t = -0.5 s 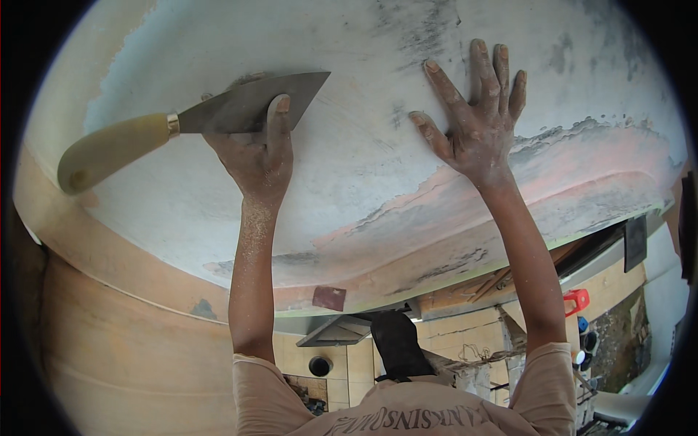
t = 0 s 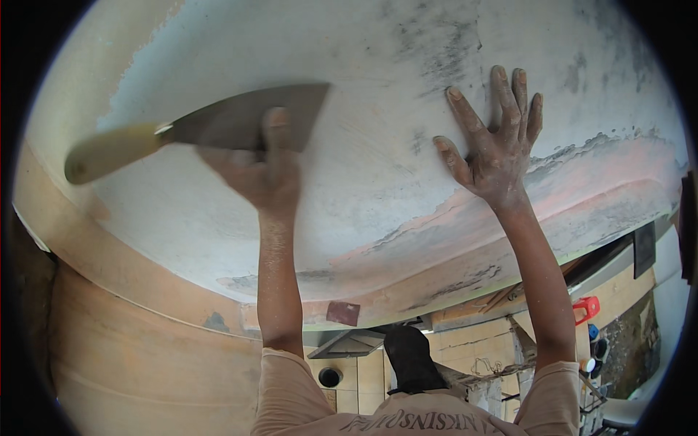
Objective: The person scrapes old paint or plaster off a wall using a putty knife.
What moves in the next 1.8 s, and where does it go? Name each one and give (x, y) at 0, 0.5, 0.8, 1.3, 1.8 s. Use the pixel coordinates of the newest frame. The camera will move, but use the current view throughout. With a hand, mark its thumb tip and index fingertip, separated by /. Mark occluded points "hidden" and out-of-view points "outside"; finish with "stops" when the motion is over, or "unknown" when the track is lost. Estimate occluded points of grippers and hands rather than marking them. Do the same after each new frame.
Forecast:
putty knife with yellowish handle: (188, 130) (205, 106) (216, 103) (216, 108) (197, 119)
left hand: (296, 117)/(241, 104) (292, 107)/(195, 100) (304, 108)/(192, 103) (303, 110)/(201, 110) (287, 106)/(200, 115)

